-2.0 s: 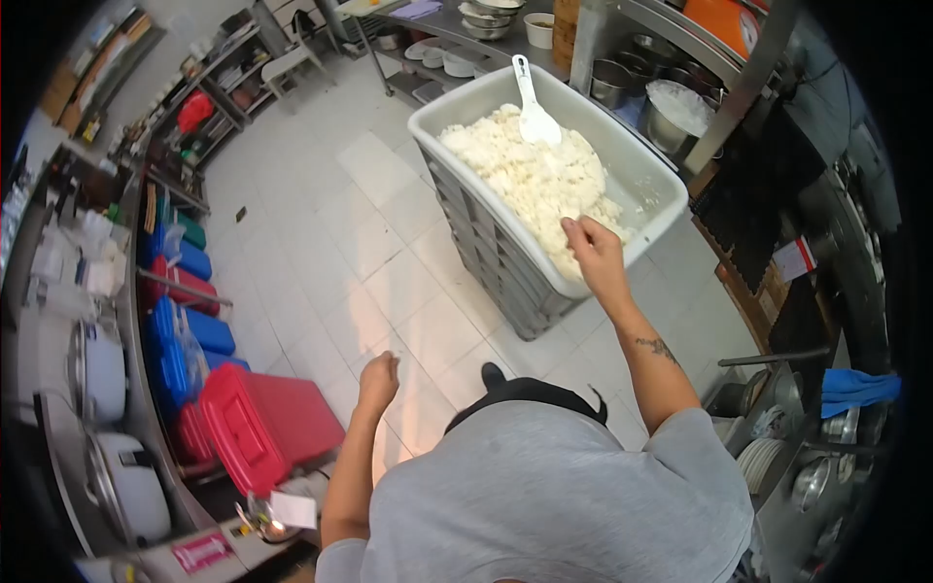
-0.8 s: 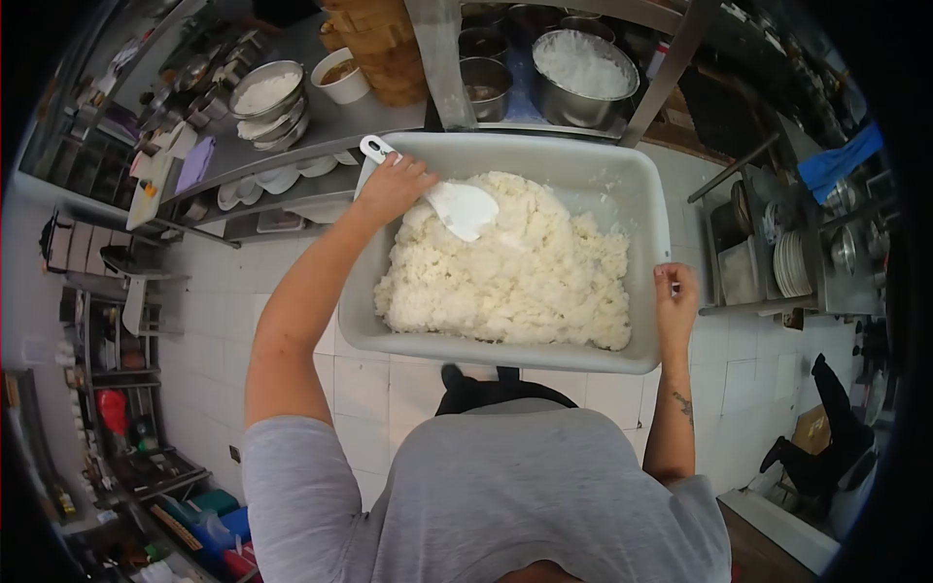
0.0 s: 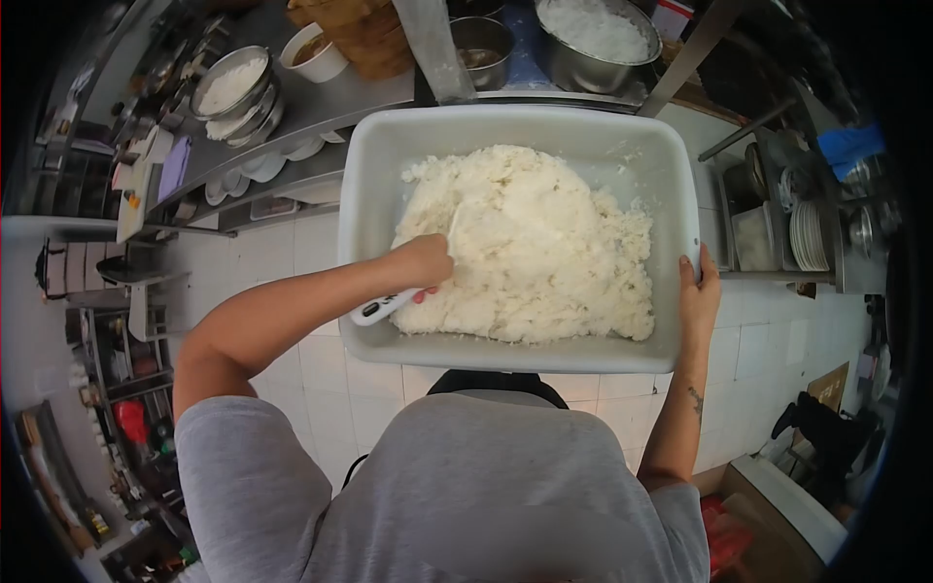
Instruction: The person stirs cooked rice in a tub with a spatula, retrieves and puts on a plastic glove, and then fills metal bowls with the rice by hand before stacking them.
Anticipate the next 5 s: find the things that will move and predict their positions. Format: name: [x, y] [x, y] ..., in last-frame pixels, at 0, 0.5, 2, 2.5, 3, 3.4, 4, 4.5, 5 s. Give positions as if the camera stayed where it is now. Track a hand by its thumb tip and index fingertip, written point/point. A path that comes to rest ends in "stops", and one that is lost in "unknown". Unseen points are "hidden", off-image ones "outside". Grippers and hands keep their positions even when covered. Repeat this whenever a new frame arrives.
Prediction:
white plastic rice spatula: [420, 280] [470, 185] [502, 202] [399, 205] [349, 211] [375, 221] [545, 197] [525, 283] [371, 246]
pile of cooked white rice: [525, 251] [521, 257] [554, 251] [527, 241] [519, 252] [534, 253] [560, 263] [569, 252] [530, 259]
left hand: [441, 267]/[438, 279] [462, 210]/[451, 211] [514, 224]/[514, 215] [407, 216]/[404, 213] [363, 236]/[360, 228] [395, 230]/[385, 225] [553, 212]/[556, 203] [534, 307]/[535, 300] [383, 258]/[383, 249]

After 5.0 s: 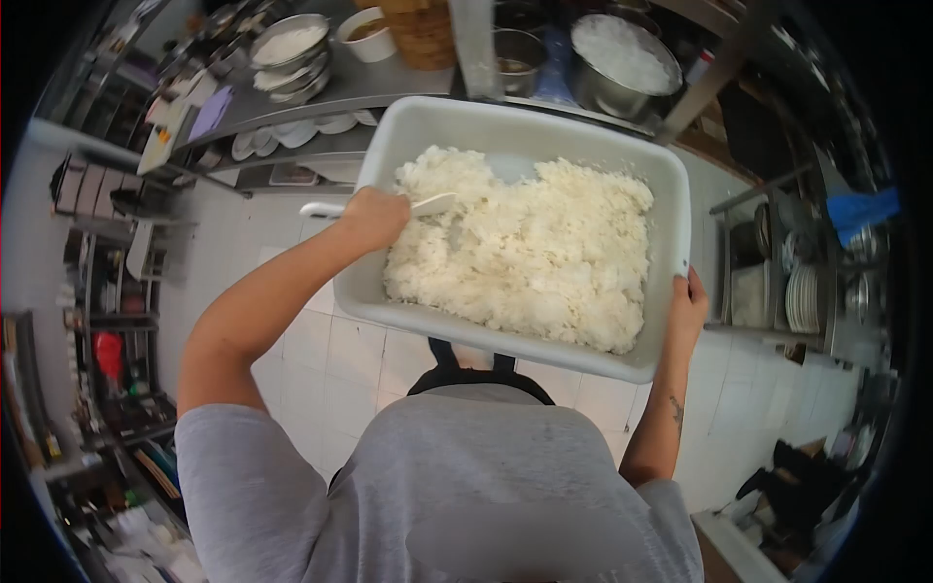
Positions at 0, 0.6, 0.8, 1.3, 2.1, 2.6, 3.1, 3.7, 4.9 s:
white plastic rice spatula: [382, 210] [383, 242] [383, 242] hidden hidden hidden hidden hidden hidden
pile of cooked white rice: [525, 251] [469, 236] stops
white plastic chair with black cloth: [143, 240] [143, 240] [143, 240] [143, 240] [143, 240] [143, 240] [137, 234] [113, 249] [88, 226]
left hand: [390, 224]/[392, 216] [321, 324]/[322, 303] [267, 361]/[266, 355] [211, 390]/[212, 386] [176, 367]/[179, 368] [150, 311]/[152, 315] [146, 324]/[148, 326] [113, 262]/[115, 266] [120, 220]/[120, 222]
right hand: [679, 277]/[684, 267] [415, 223]/[421, 210] [223, 296]/[219, 293] [254, 237]/[256, 238] [150, 244]/[150, 241] [124, 195]/[127, 194] [114, 196]/[118, 188] [102, 222]/[109, 223] [128, 179]/[130, 176]

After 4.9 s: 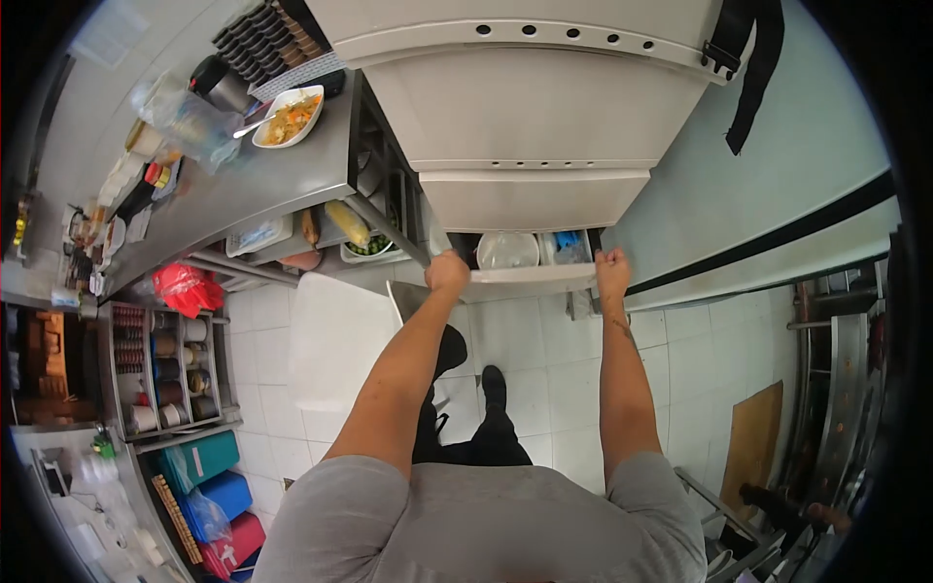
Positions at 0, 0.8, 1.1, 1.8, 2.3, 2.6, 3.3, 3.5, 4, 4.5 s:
beige plastic drawer: [528, 277] [536, 295] [536, 295] [530, 246] [512, 270] [512, 270] hidden hidden hidden hidden
clear plastic glove: hidden [516, 260] [497, 247] [356, 281] [238, 465] [269, 562] outside outside outside outside
left hand: [457, 267]/[451, 257] [513, 247]/[508, 248] [492, 221]/[490, 223] [304, 280]/[305, 284] [246, 488]/[239, 494] [274, 582]/outside outside outside outside outside
right hand: [597, 250]/[608, 261] [508, 278]/[510, 276] [509, 266]/[514, 265] [501, 248]/[510, 255] [233, 481]/[244, 484] [262, 569]/[271, 569] outside outside outside outside

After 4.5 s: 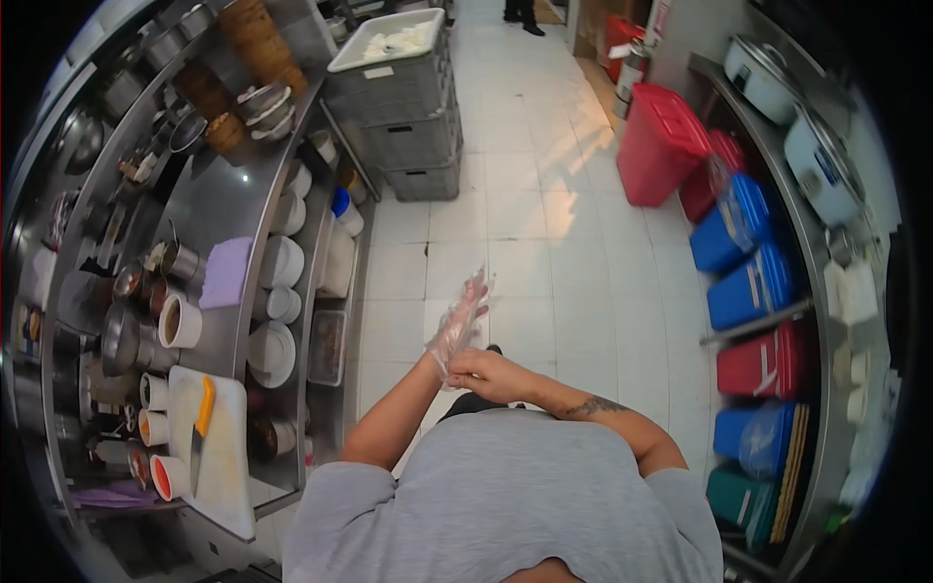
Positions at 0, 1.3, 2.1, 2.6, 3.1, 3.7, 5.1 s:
white plastic rice spatula: [386, 48] [386, 48] [386, 48] [386, 48] [386, 48] [402, 45] outside
pile of cooked white rice: [397, 42] [397, 42] [397, 42] [403, 68] [404, 65] [400, 51] [408, 65]
clear plastic glove: [461, 321] [246, 125] [258, 78] [376, 47] [384, 57] [366, 56] [398, 36]
left hand: [472, 281]/[481, 278] [239, 106]/[234, 117] [260, 69]/[250, 73] [387, 34]/[377, 46] [396, 52]/[389, 60] [382, 49]/[373, 54] [409, 28]/[404, 37]
right hand: [450, 383]/[455, 384] [421, 34]/[419, 36] [388, 16]/[387, 18] [407, 14]/[407, 14] [408, 13]/[408, 13] [407, 52]/[399, 52] [397, 5]/[393, 2]

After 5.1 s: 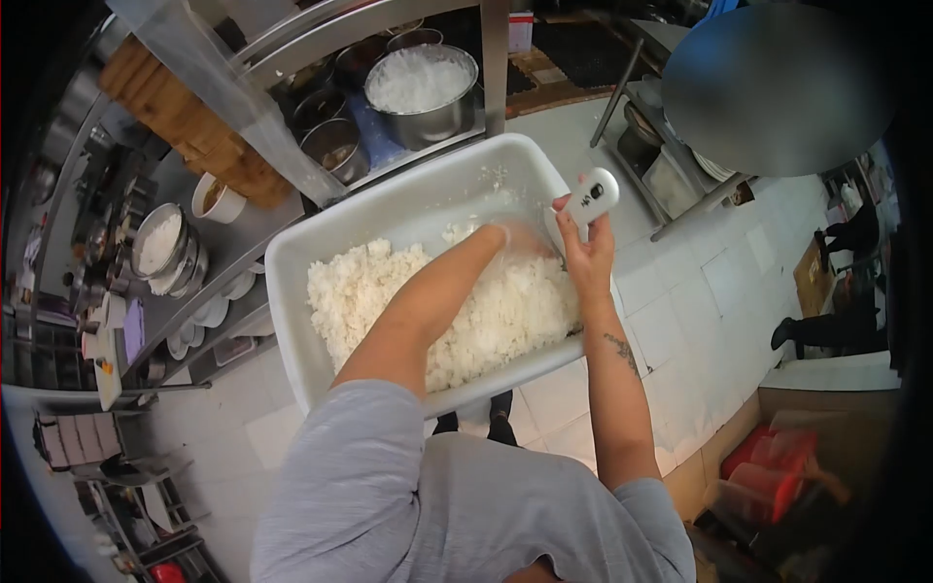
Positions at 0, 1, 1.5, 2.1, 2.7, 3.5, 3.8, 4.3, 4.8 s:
white plastic rice spatula: [576, 211] [580, 217] [569, 222] [560, 218] [570, 194] [562, 212] [548, 189] stops
pile of cooked white rice: [449, 313] [447, 324] [427, 315] [404, 321] [424, 312] [395, 337] [390, 336] [407, 319] [379, 334]
clear plastic glove: [522, 240] [519, 261] [476, 330] [316, 303] [523, 262] [327, 378] [325, 341] [460, 264] [334, 297]
left hand: [554, 256]/[540, 246] [553, 295]/[557, 275] [480, 358]/[486, 347] [338, 309]/[338, 259] [540, 299]/[530, 287] [355, 371]/[357, 325] [367, 356]/[364, 308] [479, 281]/[473, 256] [360, 314]/[378, 278]
right hand: [561, 214]/[582, 183] [566, 210]/[566, 198] [562, 213]/[563, 200] [568, 203]/[572, 195] [557, 188]/[563, 182] [566, 185]/[568, 176] [546, 175]/[549, 166] [534, 185]/[537, 176] [543, 184]/[546, 175]

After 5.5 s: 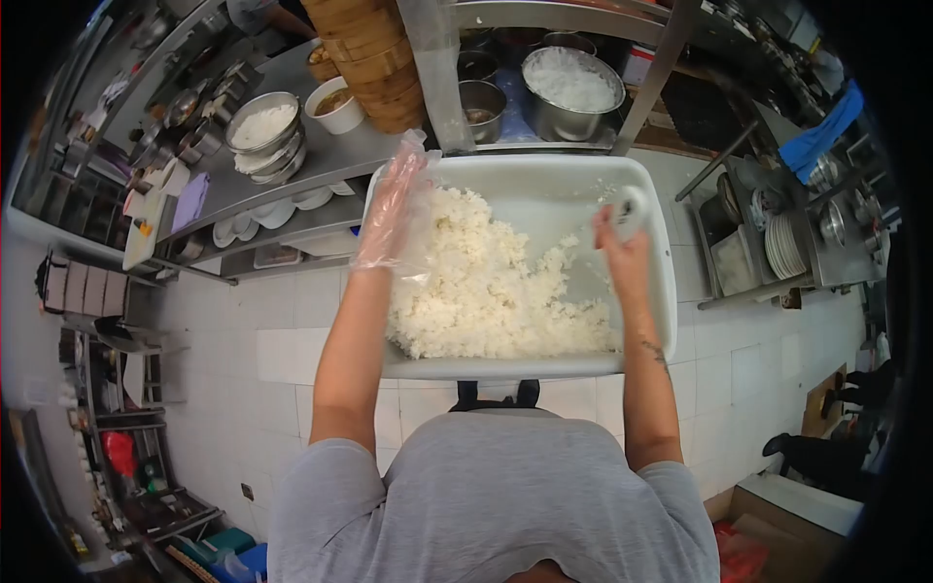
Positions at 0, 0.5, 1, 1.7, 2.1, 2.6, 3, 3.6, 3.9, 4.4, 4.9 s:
white plastic rice spatula: [620, 226] [495, 288] [532, 260] [553, 237] [670, 238] [659, 239] [656, 241] [647, 244] [660, 241] stops
pile of cooked white rice: [474, 284] [474, 284] [474, 284] [474, 284] [493, 284] [468, 266] [472, 277] [464, 280] [466, 269] [456, 270] [454, 277]
clear plastic glove: [397, 211] [441, 233] [465, 230] [474, 237] [581, 253] [540, 324] [413, 297] [415, 224] [546, 246] [488, 297] [408, 242]
left hand: [417, 157]/[415, 146] [449, 173]/[446, 155] [452, 175]/[466, 155] [482, 177]/[495, 168] [609, 265]/[614, 260] [542, 346]/[535, 338] [439, 312]/[471, 277] [430, 237]/[464, 199] [572, 270]/[581, 242] [489, 318]/[486, 306] [437, 249]/[442, 211]
right hand: [597, 219]/[595, 220] [469, 301]/[451, 286] [502, 280]/[501, 269] [530, 250]/[526, 246] [656, 221]/[653, 211] [645, 221]/[642, 217] [647, 219]/[644, 217] [636, 220]/[632, 220] [650, 217]/[647, 219] [648, 217]/[645, 219] [655, 214]/[648, 218]

